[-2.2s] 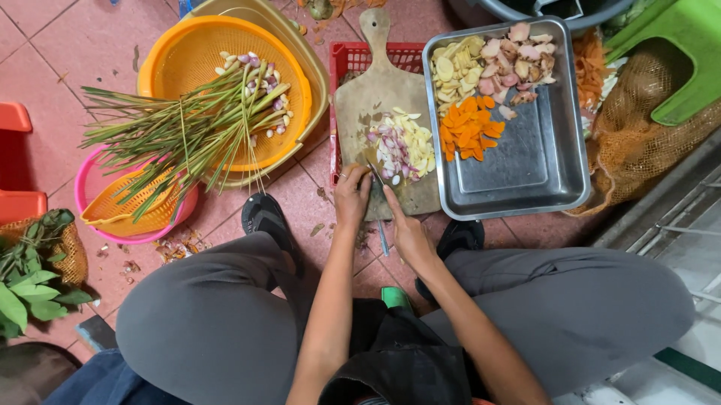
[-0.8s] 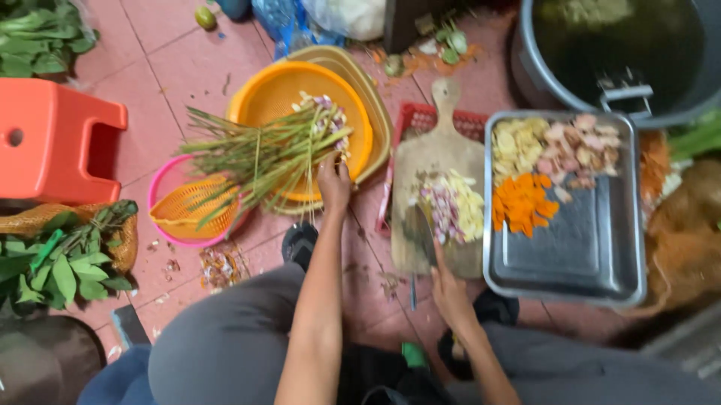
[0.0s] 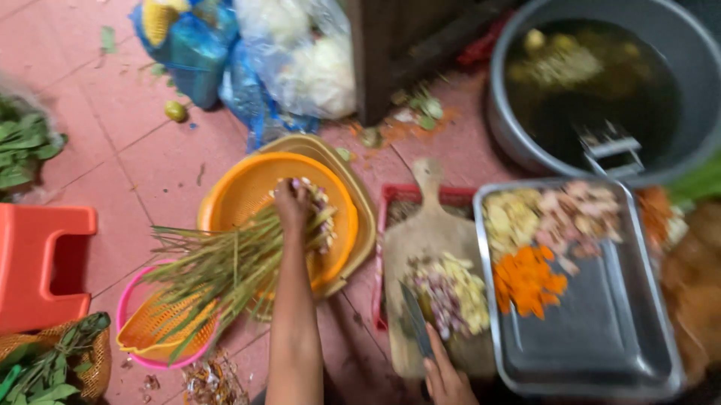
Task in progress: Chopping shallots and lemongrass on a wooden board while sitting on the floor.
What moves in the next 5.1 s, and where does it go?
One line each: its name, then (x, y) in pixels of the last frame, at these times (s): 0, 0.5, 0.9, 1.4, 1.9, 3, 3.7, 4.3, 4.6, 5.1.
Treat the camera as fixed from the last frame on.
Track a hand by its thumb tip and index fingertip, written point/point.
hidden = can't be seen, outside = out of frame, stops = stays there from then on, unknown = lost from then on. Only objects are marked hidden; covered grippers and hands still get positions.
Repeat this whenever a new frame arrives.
kitchen knife: (418, 324) (437, 336) (445, 331) (437, 339) (435, 339) (461, 347) (437, 339) (437, 349) (443, 353) (429, 328)
peeled purple shallot: (296, 186) (410, 319) (428, 325) (426, 330) (430, 322) (422, 318) (425, 331) (426, 332) (421, 327) (421, 326)
left hand: (301, 182)/(293, 174) (413, 324)/(404, 313) (420, 327)/(417, 315) (424, 331)/(425, 324) (421, 330)/(422, 322) (422, 326)/(421, 310) (421, 332)/(420, 325) stops
right hand: (431, 363)/(431, 327) (457, 366)/(456, 335) (457, 377)/(456, 340) (449, 383)/(450, 348) (454, 390)/(448, 350) (459, 382)/(473, 348) (449, 377)/(455, 379) (448, 379)/(454, 380) (457, 388)/(463, 388) (440, 360)/(447, 362)

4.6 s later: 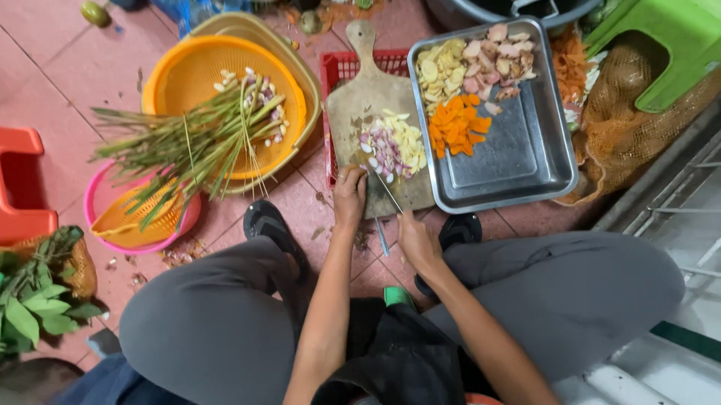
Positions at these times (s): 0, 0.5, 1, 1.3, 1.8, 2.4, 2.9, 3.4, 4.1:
kitchen knife: (386, 192) (374, 179) (381, 190) (379, 185) (380, 195) (383, 191) (381, 187) (380, 188) (367, 175)
right hand: (399, 217)/(405, 218) (386, 203)/(393, 205) (394, 215)/(403, 219) (391, 212)/(400, 214) (394, 222)/(402, 225) (393, 216)/(399, 218) (393, 215)/(399, 220) (389, 214)/(395, 220) (381, 202)/(386, 206)

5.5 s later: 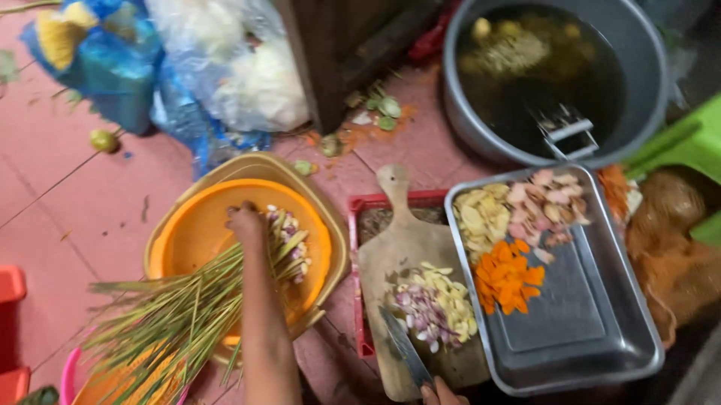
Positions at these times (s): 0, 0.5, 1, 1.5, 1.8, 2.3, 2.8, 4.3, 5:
kitchen knife: (408, 351) (412, 346) (407, 298) (419, 323) (417, 343) (421, 354) (418, 346) (421, 334) (420, 331)
handful of peeled garlic cloves: hidden (257, 207) (360, 310) (392, 321) (375, 320) stops
left hand: (259, 215)/(252, 209) (261, 210)/(251, 207) (373, 310)/(364, 300) (384, 318)/(382, 308) (384, 333)/(392, 326) (396, 334)/(395, 329) (396, 338)/(397, 334) (394, 336)/(394, 331) (404, 328)/(398, 318)
right hand: (426, 400)/(432, 390) (431, 391)/(438, 378) (423, 330)/(430, 334) (431, 354)/(439, 353) (433, 381)/(439, 377) (437, 390)/(444, 387) (433, 378)/(438, 377) (435, 366)/(441, 367) (435, 362)/(441, 362)

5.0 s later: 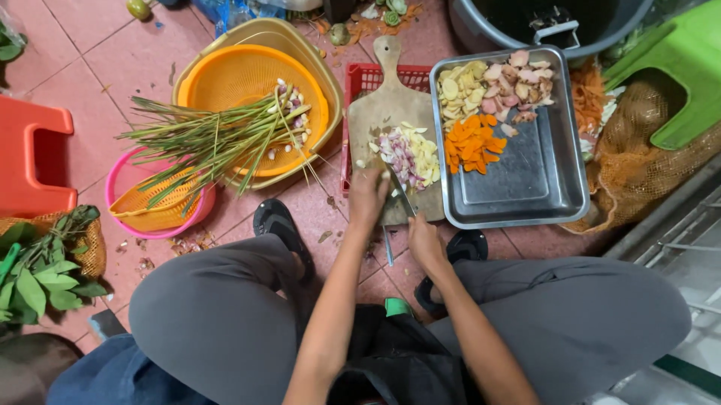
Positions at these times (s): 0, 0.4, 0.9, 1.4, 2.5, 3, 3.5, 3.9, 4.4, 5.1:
kitchen knife: (401, 195) (401, 205) (395, 203) (392, 199) (398, 204) (399, 207) (402, 200) (395, 200) (392, 204) (386, 206)
handful of peeled garlic cloves: (362, 163) (362, 163) (362, 163) (362, 163) (362, 163) (362, 163) (362, 163) (367, 176) (374, 192) (373, 194)
left hand: (386, 181)/(381, 171) (383, 196)/(379, 182) (384, 191)/(384, 185) (380, 192)/(381, 183) (382, 186)/(380, 184) (379, 188)/(379, 182) (368, 183)/(369, 177) (373, 182)/(372, 172) (366, 199)/(367, 187) (371, 196)/(372, 192)
right hand: (411, 218)/(416, 222) (409, 226)/(416, 228) (402, 224)/(409, 226) (401, 223)/(407, 227) (406, 228)/(413, 232) (407, 232)/(414, 234) (410, 223)/(416, 227) (407, 225)/(412, 227) (402, 229)/(409, 232) (395, 228)/(400, 233)

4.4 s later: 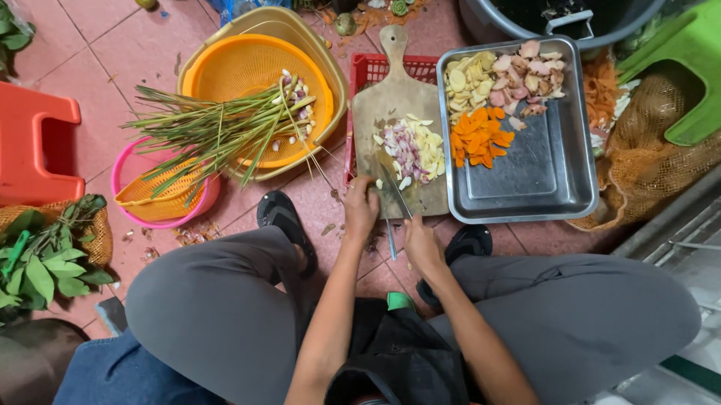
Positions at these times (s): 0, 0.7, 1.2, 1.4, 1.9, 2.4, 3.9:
left hand: (370, 191)/(371, 179) (376, 188)/(376, 183) (372, 150)/(376, 141) (374, 139)/(373, 134) (372, 175)/(371, 168) stops

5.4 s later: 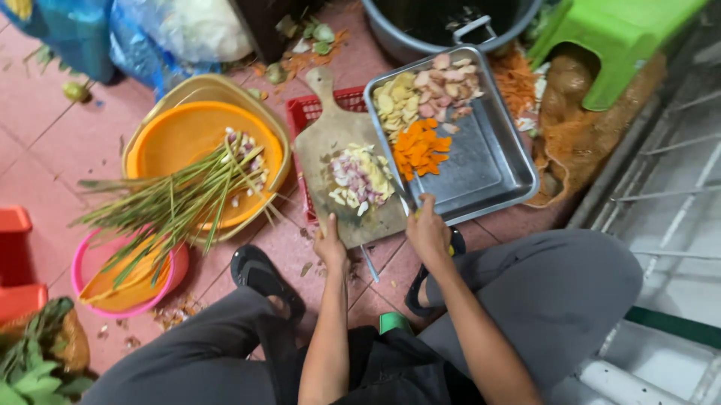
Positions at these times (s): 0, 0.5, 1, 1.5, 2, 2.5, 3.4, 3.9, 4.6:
kitchen knife: (403, 197) (405, 185) (367, 186) (334, 183) (373, 194) (403, 185) (454, 185) (419, 167) (450, 186)
wooden cutting board: (346, 172) (319, 167) (268, 176) (236, 186) (374, 147) (403, 154) (409, 147) (420, 145) (375, 130)
metal tray of sliced spices: (451, 135) (453, 128) (434, 139) (410, 143) (473, 165) stops
pile of sliced shallots and garlic: (359, 179) (330, 175) (279, 182) (250, 187) (387, 153) (420, 161) (440, 156) (455, 168) (451, 164)
left hand: (331, 217)/(335, 222) (302, 220)/(305, 221) (259, 236)/(269, 236) (236, 249)/(246, 247) (346, 196)/(351, 207) (366, 190)/(367, 204) (369, 165)/(361, 181) (388, 166)/(372, 177) (329, 167)/(321, 179)
right hand: (409, 214)/(424, 196) (403, 205)/(427, 187) (389, 206)/(395, 201) (346, 205)/(360, 198) (395, 218)/(400, 217) (415, 215)/(420, 212) (455, 207)/(459, 208) (422, 199)/(424, 196) (449, 212)/(452, 214)

